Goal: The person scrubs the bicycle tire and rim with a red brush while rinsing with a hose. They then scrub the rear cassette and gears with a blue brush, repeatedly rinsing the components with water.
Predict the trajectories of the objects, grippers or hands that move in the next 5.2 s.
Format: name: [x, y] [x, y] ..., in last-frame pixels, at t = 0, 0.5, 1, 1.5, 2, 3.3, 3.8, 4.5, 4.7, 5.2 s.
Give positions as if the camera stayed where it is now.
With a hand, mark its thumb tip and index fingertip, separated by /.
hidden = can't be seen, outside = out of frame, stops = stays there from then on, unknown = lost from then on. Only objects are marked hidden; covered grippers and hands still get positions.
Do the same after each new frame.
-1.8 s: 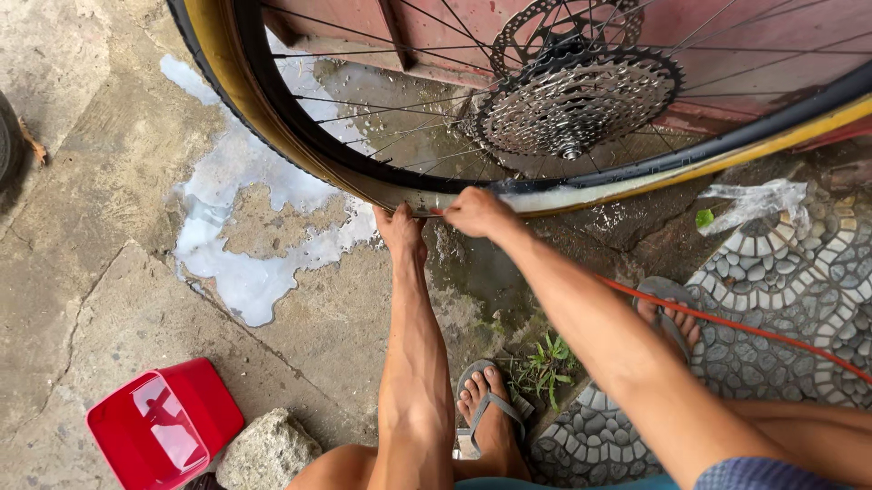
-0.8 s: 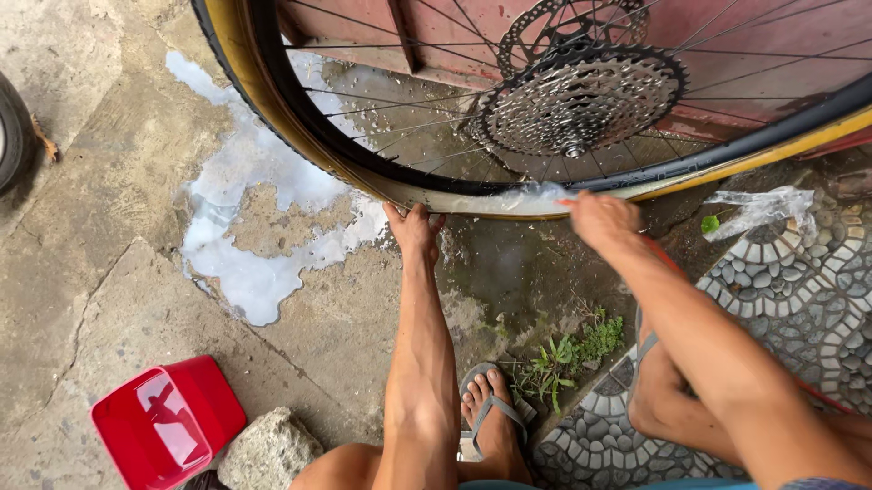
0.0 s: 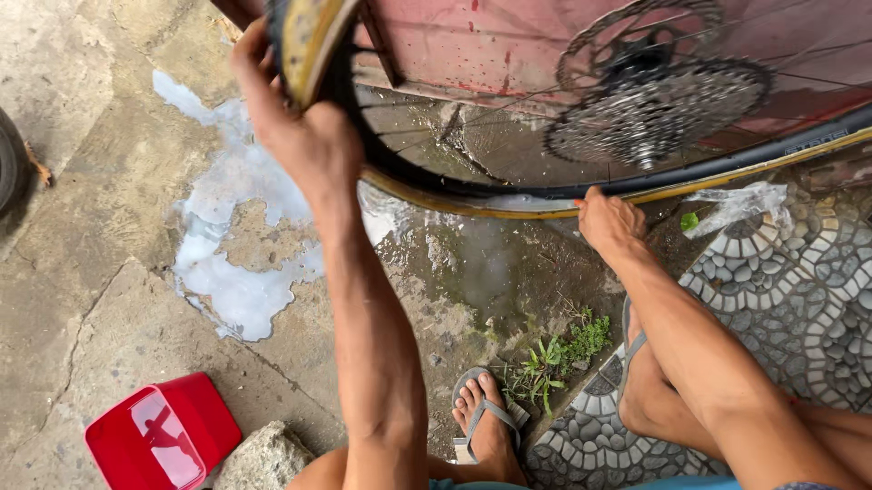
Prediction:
bicycle rear wheel with tan-wall tire: [638, 84] [596, 73] [597, 83] [604, 82] [605, 79] [596, 82] [600, 83] [600, 87] [604, 83] [607, 78]
thin orange-red water hose: [579, 204] [602, 187] [436, 200] [419, 198] [462, 189] [493, 201] [472, 209] [485, 215] [459, 219] [491, 213]
left hand: [322, 67]/[274, 31] [397, 161]/[378, 160] [402, 210]/[388, 181] [395, 191]/[387, 178] [424, 196]/[385, 182] [435, 219]/[421, 200] [433, 216]/[426, 203] [415, 207]/[427, 200] [419, 203]/[428, 198] [485, 216]/[474, 229]
right hand: [587, 202]/[595, 206] [598, 204]/[611, 181] [441, 206]/[443, 200] [423, 199]/[424, 202] [478, 198]/[480, 196] [497, 212]/[502, 221] [470, 210]/[479, 217] [484, 215]/[500, 223] [483, 222]/[487, 233] [514, 217]/[513, 215]

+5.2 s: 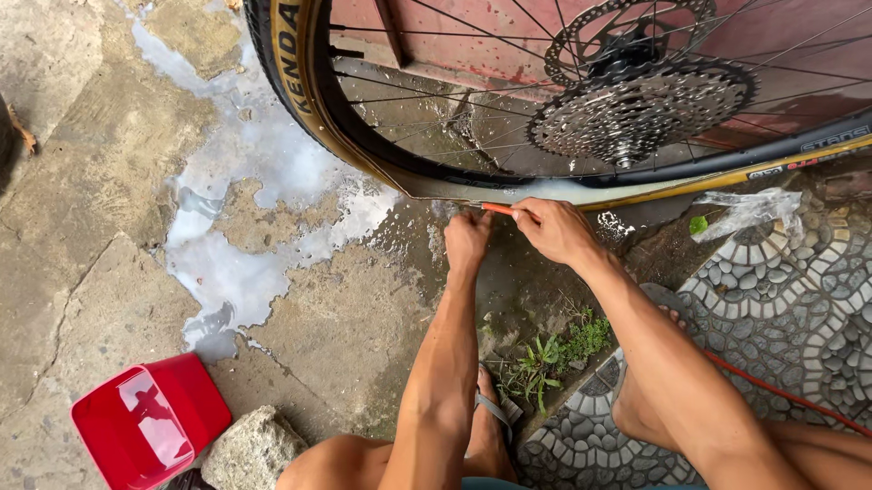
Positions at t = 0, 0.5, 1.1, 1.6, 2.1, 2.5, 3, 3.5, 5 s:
bicycle rear wheel with tan-wall tire: [627, 76] [606, 83] [600, 83] [600, 85] [603, 76] [612, 77] [612, 77] [612, 77] [651, 85]
thin orange-red water hose: [497, 208] [504, 207] [518, 207] [519, 207] [509, 215] [472, 237] [574, 205] [515, 205] [633, 210]
left hand: [491, 211]/[479, 223] [470, 185]/[477, 181] [469, 186]/[469, 187] [477, 188]/[466, 186] [480, 177]/[468, 202] [433, 204]/[445, 212] [517, 208]/[513, 202] [507, 228]/[499, 221] [395, 183]/[376, 148]
right hand: [521, 214]/[520, 211] [524, 210]/[523, 207] [536, 213]/[536, 213] [538, 214]/[538, 212] [529, 222]/[530, 222] [487, 245]/[488, 238] [587, 210]/[584, 204] [527, 224]/[526, 209] [645, 209]/[647, 212]

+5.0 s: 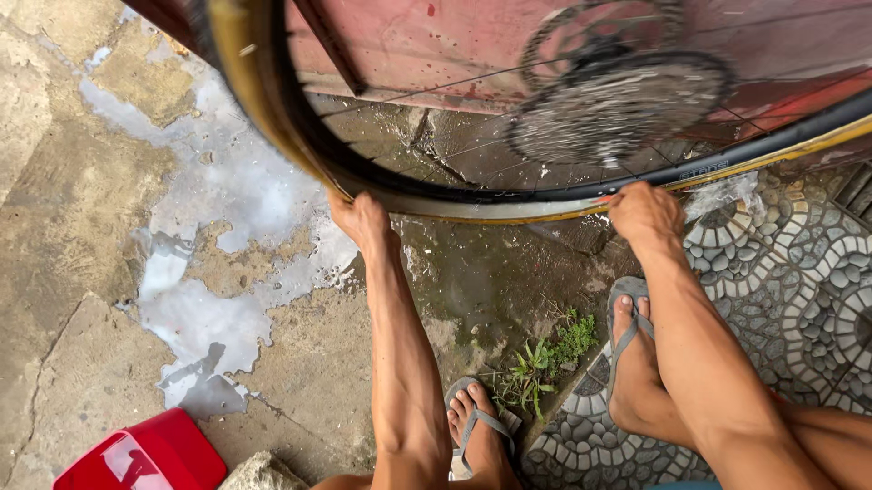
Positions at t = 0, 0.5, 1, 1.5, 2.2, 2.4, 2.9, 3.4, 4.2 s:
bicycle rear wheel with tan-wall tire: [606, 79] [611, 79] [578, 73] [602, 77] stops
thin orange-red water hose: [606, 200] [514, 206] [525, 197] [495, 194] [429, 204] [470, 200] [437, 201] [453, 202] [440, 193]
left hand: [366, 199]/[344, 166] [379, 181]/[338, 160] [411, 207]/[398, 197] [417, 207]/[397, 187] stops
right hand: [617, 198]/[621, 200] [501, 229]/[505, 222] [533, 209]/[536, 206] [495, 201]/[492, 198] [445, 205]/[445, 207] [460, 201]/[485, 205] [449, 198]/[449, 198] [458, 201]/[456, 203] [453, 196]/[449, 197]

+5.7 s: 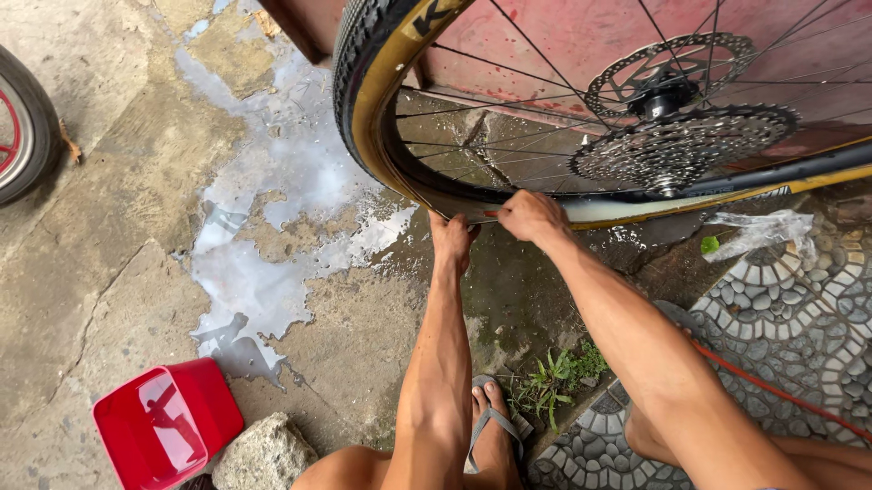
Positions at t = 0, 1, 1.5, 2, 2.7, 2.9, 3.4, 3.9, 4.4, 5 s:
thin orange-red water hose: [493, 214] [505, 214] [487, 208] [483, 220] [577, 227] [526, 227] [646, 210] [508, 211] [582, 208] [597, 222]
left hand: [462, 216]/[449, 196] [463, 214]/[449, 195] [465, 213]/[450, 196] [464, 219]/[450, 197] [466, 200]/[436, 188] [471, 207]/[442, 185] [469, 204]/[437, 185] [472, 202]/[444, 188] [474, 200]/[449, 193] [521, 218]/[525, 237]
right hand: [500, 212]/[503, 223] [493, 211]/[507, 217] [498, 211]/[496, 214] [492, 217]/[497, 222] [568, 228]/[585, 236] [531, 230]/[542, 241] [648, 215]/[664, 237] [517, 216]/[522, 221] [591, 221]/[595, 220] [608, 230]/[607, 223]

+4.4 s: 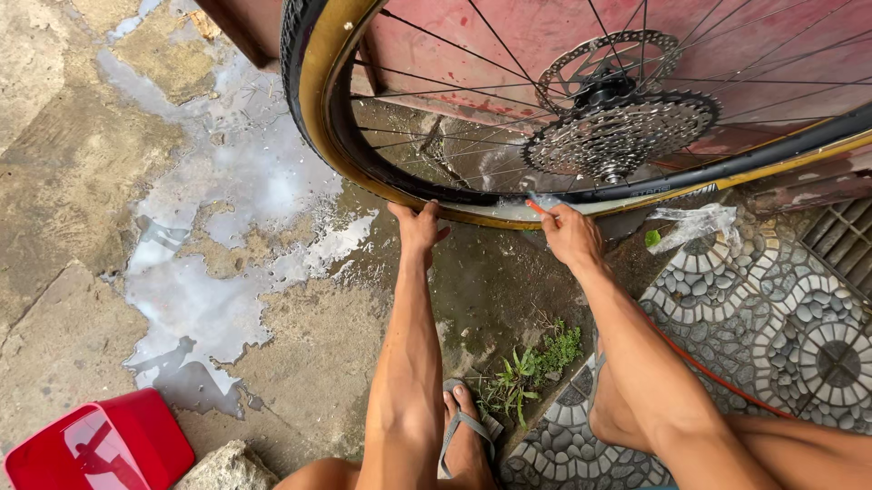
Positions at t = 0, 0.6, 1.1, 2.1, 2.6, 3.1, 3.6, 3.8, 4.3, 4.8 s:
thin orange-red water hose: [535, 208] [550, 220] [526, 230] [518, 223] [525, 214] [521, 221] [536, 224] [534, 220] [542, 211] [476, 219]
left hand: [434, 203]/[409, 197] [479, 220]/[484, 238] [516, 210]/[523, 219] [486, 196]/[488, 213] [508, 210]/[513, 204] [474, 194]/[492, 223] [482, 217]/[493, 229] [479, 211]/[473, 231] [460, 217]/[444, 209] [461, 230]/[445, 211]
right hand: [544, 220]/[548, 219] [561, 228]/[559, 221] [536, 240]/[530, 231] [531, 234]/[527, 225] [539, 227]/[531, 223] [536, 235]/[528, 237] [553, 235]/[546, 237] [552, 224]/[551, 220] [552, 216]/[550, 213] [486, 225]/[488, 230]

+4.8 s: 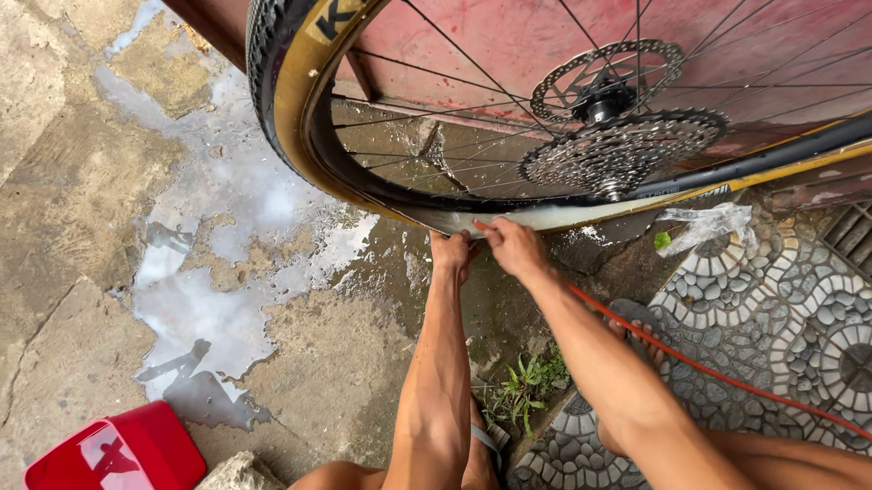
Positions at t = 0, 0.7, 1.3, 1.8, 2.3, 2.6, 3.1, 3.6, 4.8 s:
bicycle rear wheel with tan-wall tire: [606, 117] [601, 116] [610, 113] [606, 110] [626, 117] [622, 125] [609, 121] [579, 114] [591, 121]
thin orange-red water hose: [481, 226] [548, 229] [521, 227] [637, 207] [565, 229] [555, 218] [618, 195] [578, 206] [502, 215]
left hand: [466, 237]/[450, 218] [465, 236]/[450, 219] [452, 229]/[453, 220] [383, 173]/[341, 159] [292, 111]/[236, 117] [406, 6]/outside [347, 164]/[312, 169] [427, 222]/[416, 210] [417, 227]/[382, 205]
right hand: [492, 233]/[493, 237] [545, 228]/[557, 229] [518, 223]/[544, 232] [648, 206]/[651, 208] [583, 230]/[580, 223] [561, 224]/[570, 227] [617, 195]/[622, 195] [581, 214]/[586, 220] [503, 218]/[513, 234]

